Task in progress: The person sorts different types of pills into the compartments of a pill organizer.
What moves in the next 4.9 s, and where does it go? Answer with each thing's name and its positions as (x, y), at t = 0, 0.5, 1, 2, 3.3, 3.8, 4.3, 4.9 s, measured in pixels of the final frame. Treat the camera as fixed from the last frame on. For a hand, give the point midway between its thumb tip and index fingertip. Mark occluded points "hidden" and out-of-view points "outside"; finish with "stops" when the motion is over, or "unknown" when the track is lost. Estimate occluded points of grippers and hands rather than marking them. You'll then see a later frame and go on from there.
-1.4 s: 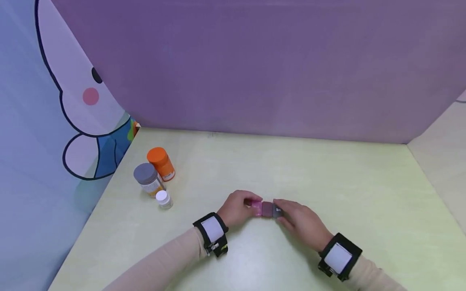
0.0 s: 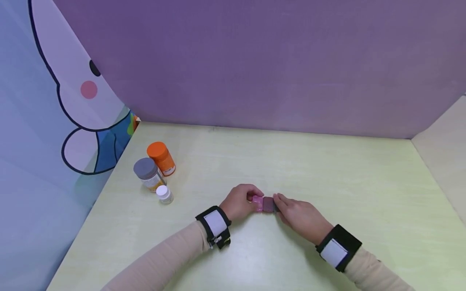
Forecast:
left hand: (258, 198) (258, 199) (258, 200) (259, 199) (259, 199) (259, 199) (242, 181) (164, 186)
right hand: (273, 201) (272, 201) (272, 197) (274, 184) (276, 202) stops

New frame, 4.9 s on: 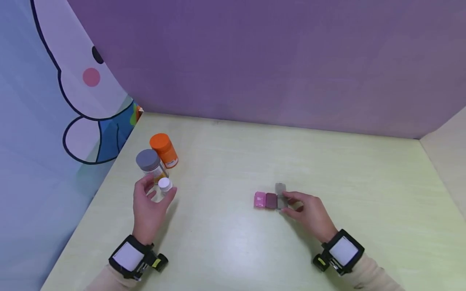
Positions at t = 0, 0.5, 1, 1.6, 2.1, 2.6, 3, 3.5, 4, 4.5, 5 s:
small white pill bottle: (167, 189) (168, 189) (181, 193) (234, 219) (270, 231) stops
white bottle cap: (164, 183) (165, 183) (179, 188) (234, 214) (273, 228) stops
left hand: (166, 180) (169, 184) (183, 189) (235, 215) (269, 227) stops
right hand: (277, 200) (277, 200) (277, 200) (278, 200) (278, 199) (279, 199) (277, 213) (268, 219) stops

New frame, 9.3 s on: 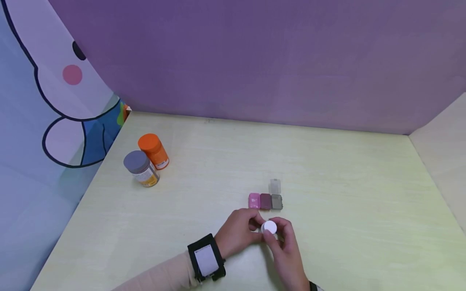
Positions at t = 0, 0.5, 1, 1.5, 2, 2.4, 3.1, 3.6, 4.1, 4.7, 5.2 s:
white bottle cap: (270, 227) (270, 227) (270, 226) (270, 226) (270, 227) (270, 226) (275, 225) (295, 220) (295, 229) (293, 234) (294, 233)
right hand: (263, 218) (265, 218) (261, 220) (263, 220) (263, 219) (262, 218) (268, 217) (288, 213) (285, 226) (280, 232) (276, 218)

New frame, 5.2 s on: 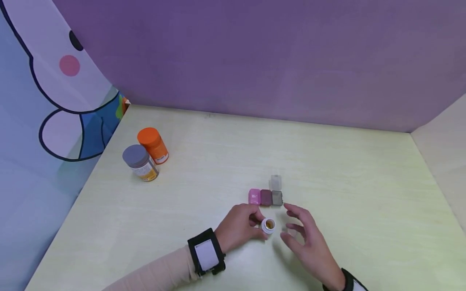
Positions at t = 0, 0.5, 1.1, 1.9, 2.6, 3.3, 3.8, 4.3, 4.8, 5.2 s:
small white pill bottle: (268, 226) (269, 226) (268, 228) (267, 229) (281, 215) (290, 197) (289, 197) (285, 197) (283, 196) (281, 197)
left hand: (263, 226) (263, 226) (261, 227) (259, 189) (260, 196) stops
right hand: (276, 215) (263, 220) (261, 223) (262, 223) (274, 211) (283, 195) (281, 195) stops

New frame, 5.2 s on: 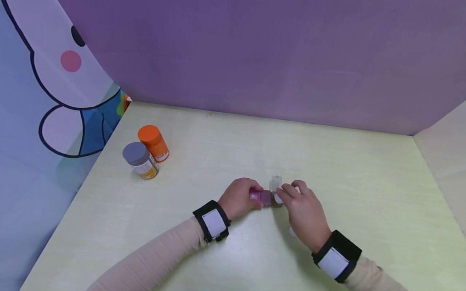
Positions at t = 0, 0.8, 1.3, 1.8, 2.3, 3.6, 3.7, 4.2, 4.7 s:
small white pill bottle: (280, 197) (280, 198) (287, 199) (292, 199) (271, 227) (267, 231) stops
left hand: (259, 195) (259, 195) (260, 196) (259, 196) (260, 195) (250, 214) (253, 222) (264, 228) (263, 228)
right hand: (279, 194) (279, 194) (283, 198) (286, 195) (266, 222) (262, 227) (262, 228) (261, 227) (276, 222)

